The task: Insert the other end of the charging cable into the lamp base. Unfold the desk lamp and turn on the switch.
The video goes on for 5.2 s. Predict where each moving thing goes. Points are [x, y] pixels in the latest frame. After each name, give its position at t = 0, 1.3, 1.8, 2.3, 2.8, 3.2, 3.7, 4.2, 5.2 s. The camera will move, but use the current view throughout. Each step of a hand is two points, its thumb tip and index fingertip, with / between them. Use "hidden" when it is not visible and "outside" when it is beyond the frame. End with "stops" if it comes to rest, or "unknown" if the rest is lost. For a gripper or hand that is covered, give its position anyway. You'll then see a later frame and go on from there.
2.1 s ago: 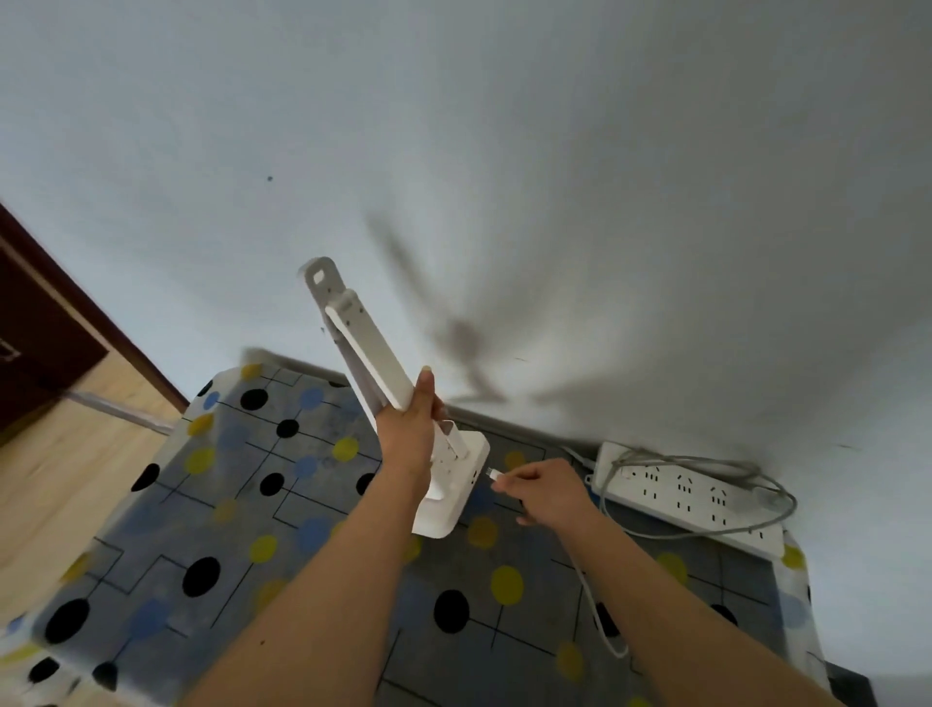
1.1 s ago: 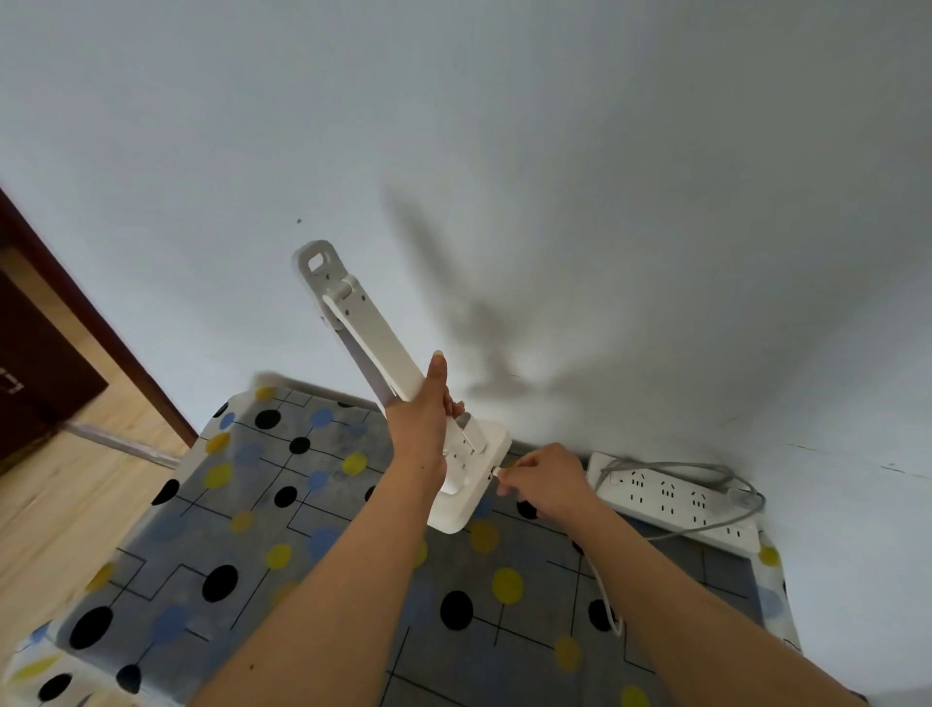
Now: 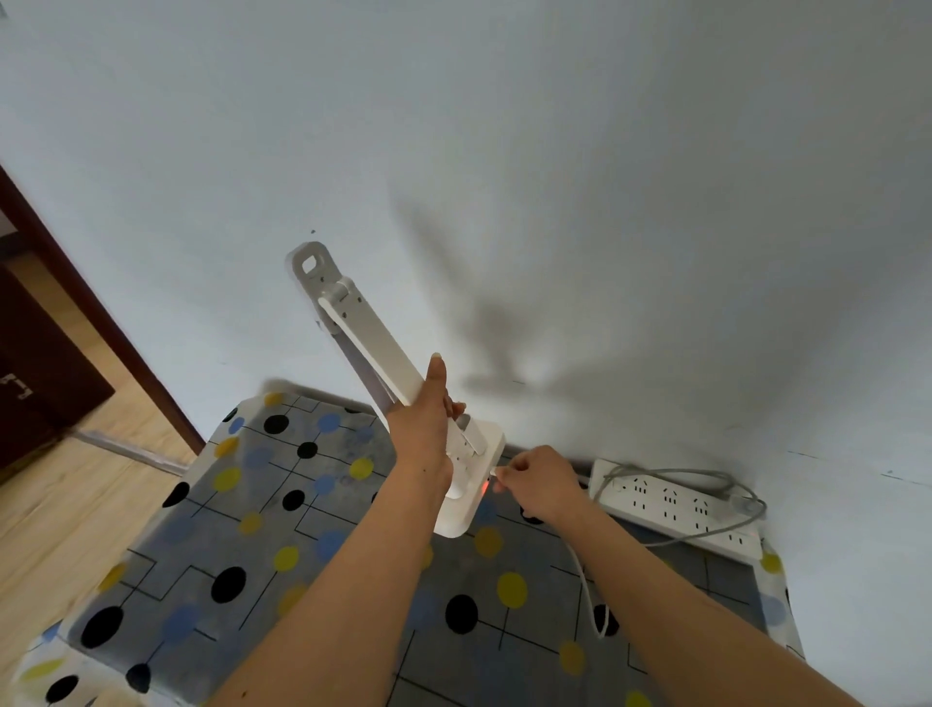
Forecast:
white folding desk lamp: [399, 376] [413, 385] [419, 390] [421, 405] [416, 396] stops
white charging cable: [594, 618] [485, 573] stops
left hand: [438, 357]/[434, 387] [438, 372]/[433, 386] [441, 388]/[437, 399] [448, 444]/[440, 434] [376, 418]/[375, 373] [408, 417]/[416, 383] [410, 415]/[418, 382] [404, 414]/[409, 385] [347, 369]/[366, 354]
right hand: [499, 468]/[495, 491] [497, 457]/[493, 464] [463, 434]/[460, 438] [458, 421]/[448, 417] [401, 417]/[421, 403] [413, 418]/[423, 398] [415, 417]/[423, 393] [416, 419]/[426, 397] [406, 417]/[421, 396]

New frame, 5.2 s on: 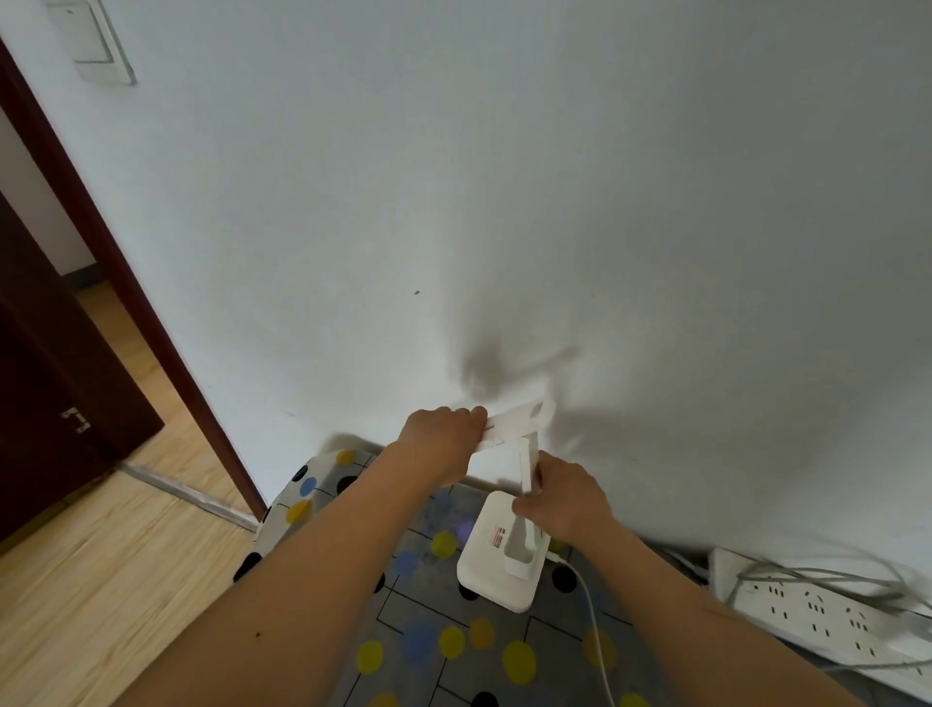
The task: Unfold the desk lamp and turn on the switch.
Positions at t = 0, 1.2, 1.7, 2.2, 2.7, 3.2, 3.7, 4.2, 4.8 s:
white folding desk lamp: [527, 474] [529, 458] [538, 455] [546, 462] [526, 456] [534, 465] [566, 471] stops
left hand: [447, 442]/[467, 423] [481, 416]/[477, 432] [476, 396]/[469, 416] [474, 384]/[479, 403] [492, 528]/[497, 472] [498, 583]/[512, 497] [499, 584]/[511, 496] [501, 583]/[502, 492] [488, 563]/[490, 521]
right hand: [511, 498]/[522, 470] [520, 462]/[529, 455] [531, 463]/[537, 474] [533, 469]/[539, 471] [515, 464]/[521, 469] [517, 472]/[528, 487] [549, 480]/[555, 499] [548, 489]/[554, 497] [582, 562]/[563, 527]

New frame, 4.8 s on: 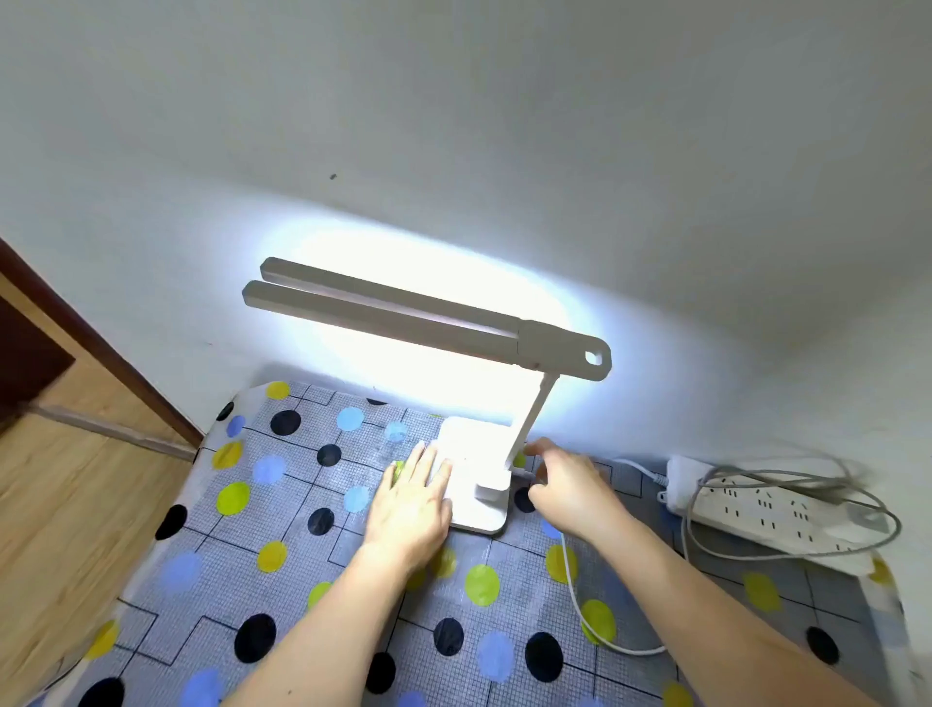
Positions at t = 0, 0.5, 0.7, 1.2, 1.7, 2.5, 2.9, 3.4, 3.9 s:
left hand: [447, 492]/[447, 449] [445, 484]/[446, 439] [444, 485]/[443, 439] [448, 489]/[446, 445] [452, 487]/[448, 442] [465, 536]/[425, 444] [446, 519]/[428, 462] [444, 514]/[431, 437] [445, 516]/[437, 438]
right hand: [546, 487]/[526, 451] [540, 491]/[519, 455] [538, 493]/[518, 460] [538, 494]/[523, 460] [539, 492]/[526, 452] [530, 478]/[527, 435] [504, 440]/[519, 413] [503, 438]/[516, 413] [506, 449]/[520, 416]

